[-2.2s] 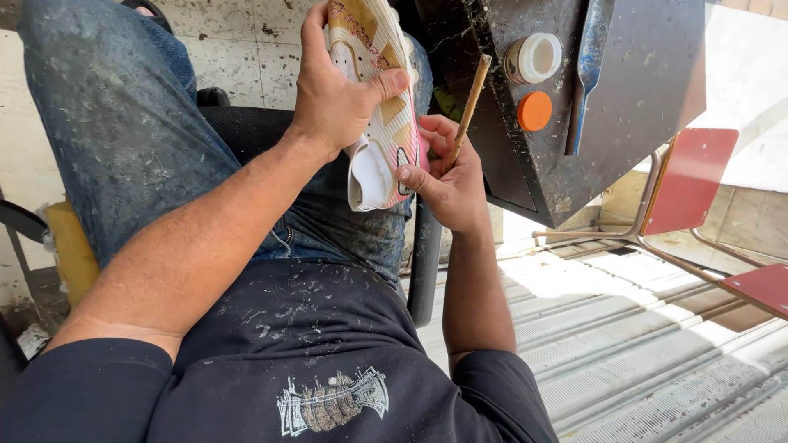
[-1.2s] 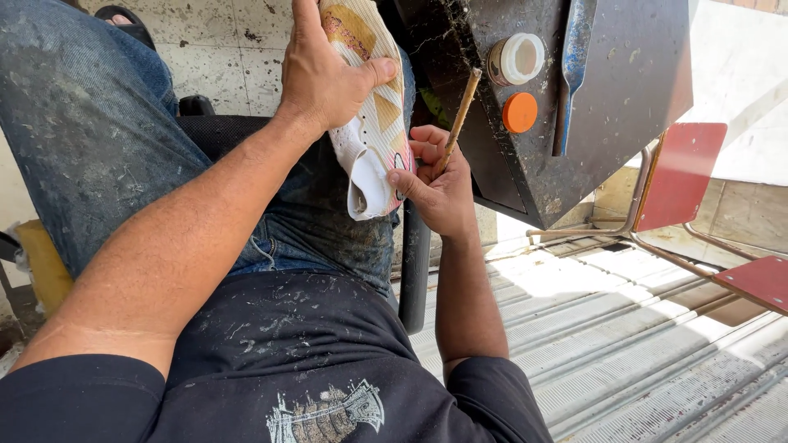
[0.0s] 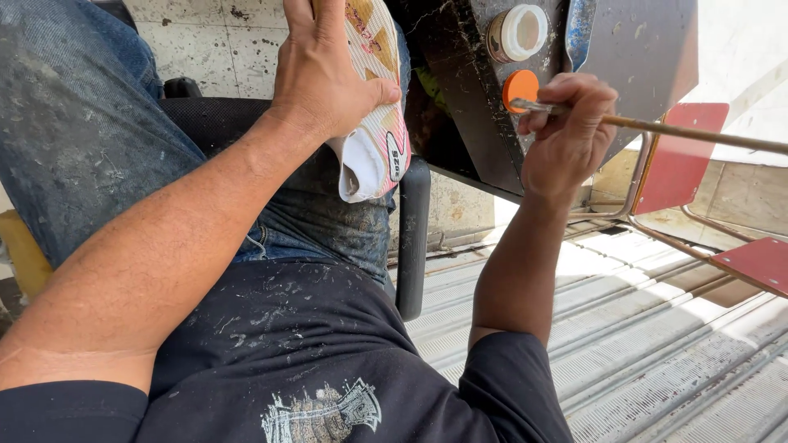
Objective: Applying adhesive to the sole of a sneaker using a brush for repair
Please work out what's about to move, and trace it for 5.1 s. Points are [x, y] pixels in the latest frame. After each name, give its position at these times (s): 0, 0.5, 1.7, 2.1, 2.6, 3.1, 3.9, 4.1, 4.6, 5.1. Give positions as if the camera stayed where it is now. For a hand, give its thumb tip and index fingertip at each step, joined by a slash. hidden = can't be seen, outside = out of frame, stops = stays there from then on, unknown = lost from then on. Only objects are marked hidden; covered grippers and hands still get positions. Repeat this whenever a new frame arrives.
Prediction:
wooden-handled glue brush: [646, 126] [653, 68] [646, 84] [544, 105] [500, 98] [482, 113] [522, 81] [508, 83] [493, 92] [516, 105]
left hand: [401, 95]/outside [401, 91]/[388, 20] stops
right hand: [603, 95]/[550, 92] [581, 48]/[576, 40] [597, 40]/[599, 58] [474, 88]/[485, 85] [423, 74]/[435, 76] [423, 75]/[418, 86] [432, 64]/[451, 63] [426, 66]/[442, 66] [415, 61]/[424, 73] [440, 105]/[452, 113]

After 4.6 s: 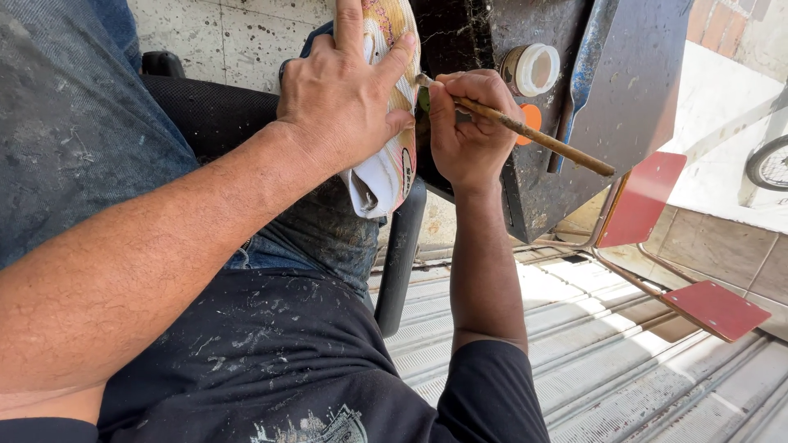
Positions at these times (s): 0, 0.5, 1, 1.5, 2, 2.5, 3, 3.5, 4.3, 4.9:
wooden-handled glue brush: [515, 126] [531, 140] [628, 108] [639, 116] [571, 134] [529, 127] [514, 135] [496, 165] [510, 107] [517, 109]
right hand: [440, 81]/[447, 95] [455, 128]/[467, 138] [569, 81]/[575, 80] [580, 79]/[591, 88] [497, 97]/[520, 106] [455, 91]/[468, 101] [446, 90]/[456, 103] [440, 120]/[449, 131] [453, 61]/[461, 74] [453, 63]/[462, 79]

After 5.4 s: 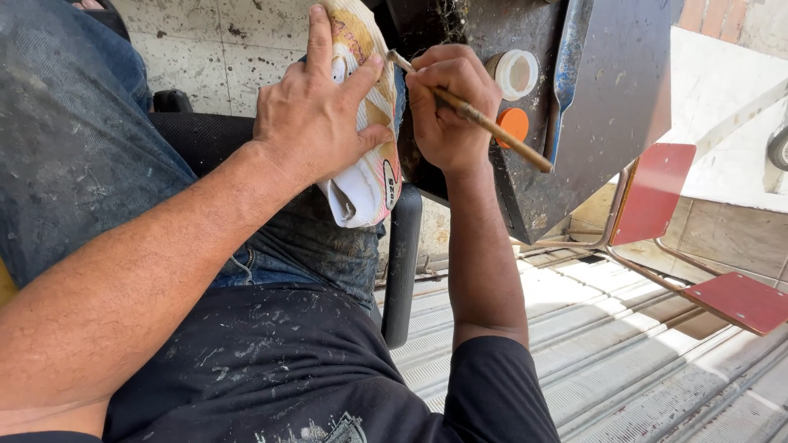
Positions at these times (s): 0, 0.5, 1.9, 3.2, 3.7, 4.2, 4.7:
wooden-handled glue brush: [469, 112] [628, 111] [511, 97] [527, 98] [519, 64] [499, 72] [514, 87]
right hand: [416, 68]/[424, 80] [565, 84]/[570, 85] [440, 73]/[454, 76] [449, 76]/[457, 87] [430, 55]/[454, 56] [417, 54]/[431, 66] [425, 79]/[440, 85]

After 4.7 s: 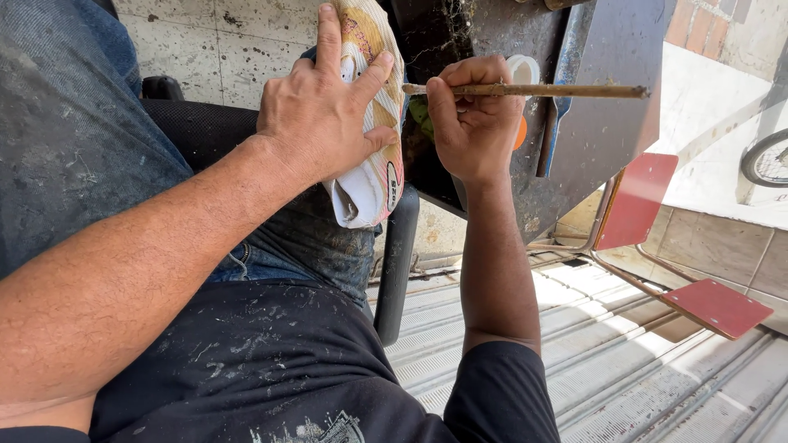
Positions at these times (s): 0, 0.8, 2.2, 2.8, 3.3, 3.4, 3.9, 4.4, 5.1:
white, gold and pink sneaker: [376, 113] [375, 114] [371, 110] [345, 162] [335, 178] [335, 180] [336, 193] [333, 183] [316, 182]
wooden-handled glue brush: [524, 90] [497, 146] [408, 145] [458, 144] [426, 154] [440, 154] [432, 153] [434, 159] [353, 292]
left hand: [394, 135]/[389, 53] [393, 137]/[387, 52] [390, 135]/[386, 52] [364, 183]/[339, 69] [354, 202]/[328, 92] [354, 202]/[324, 86] [354, 183]/[348, 110] [354, 195]/[356, 120] [334, 159]/[336, 120]
right hand: [436, 78]/[451, 84] [428, 114]/[440, 126] [420, 143]/[401, 106] [397, 166]/[393, 134] [372, 187]/[379, 158] [375, 187]/[389, 156] [373, 183]/[381, 157] [369, 192]/[381, 159] [346, 263]/[353, 225]

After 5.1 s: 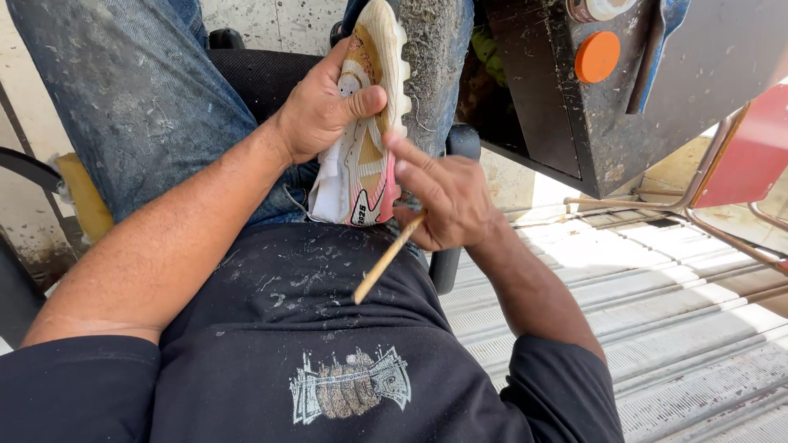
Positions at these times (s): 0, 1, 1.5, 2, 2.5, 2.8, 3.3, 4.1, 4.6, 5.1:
white, gold and pink sneaker: [367, 123] [420, 34] [425, 21] [426, 13] [455, 8] [381, 29] [378, 65] [366, 76] [356, 65] [331, 30]
wooden-handled glue brush: [404, 236] [528, 74] [537, 72] [572, 73] [554, 61] [453, 66] [538, 74] [531, 90] [500, 109] [496, 119]
left hand: [384, 95]/[386, 53] [436, 10]/outside [460, 55]/outside [453, 83]/[470, 76] [480, 72]/outside outside [440, 48]/outside [385, 121]/[356, 53] [385, 96]/[347, 36] [351, 118]/outside
right hand: [397, 207]/[404, 166] [429, 95]/[504, 46] [436, 85]/[510, 41] [511, 81]/[512, 61] [492, 74]/[495, 52] [449, 85]/[448, 65] [483, 82]/[474, 86] [472, 92]/[483, 88] [449, 119]/[440, 106] [423, 117]/[454, 71]

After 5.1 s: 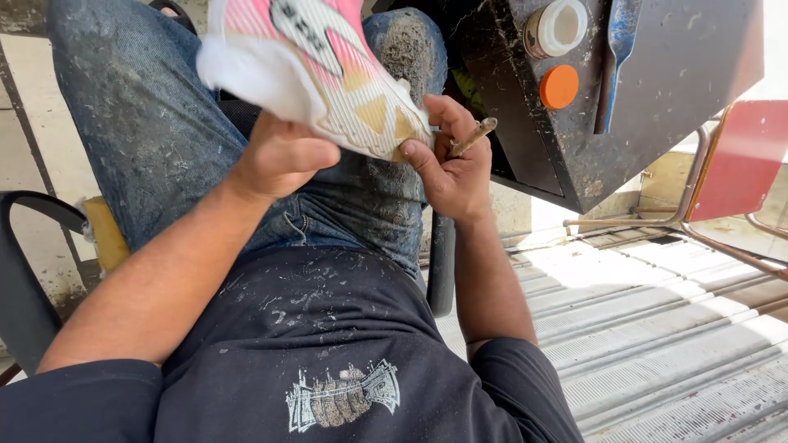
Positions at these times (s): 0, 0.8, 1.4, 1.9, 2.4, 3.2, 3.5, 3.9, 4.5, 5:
white, gold and pink sneaker: [320, 76] [315, 219] [317, 230] [315, 238] [316, 242] [323, 237] [323, 240] [323, 242] [364, 165] [383, 167]
wooden-handled glue brush: [468, 140] [436, 167] [435, 178] [436, 179] [457, 163] [413, 168] [413, 165] [422, 158] [475, 140] [482, 143]
left hand: [339, 146]/[326, 46] [357, 212]/[367, 134] [373, 201]/[347, 162] [381, 205]/[348, 159] [382, 185]/[344, 162] [368, 169]/[344, 171] [361, 173]/[342, 174] [369, 160]/[352, 165] [390, 161]/[369, 120] [398, 171]/[385, 141]
right hand: [405, 143]/[428, 103] [442, 173]/[435, 154] [444, 180]/[441, 184] [451, 176]/[453, 189] [455, 176]/[468, 178] [370, 161]/[379, 152] [368, 154]/[385, 152] [377, 149]/[397, 141] [428, 143]/[462, 118] [430, 140]/[461, 120]

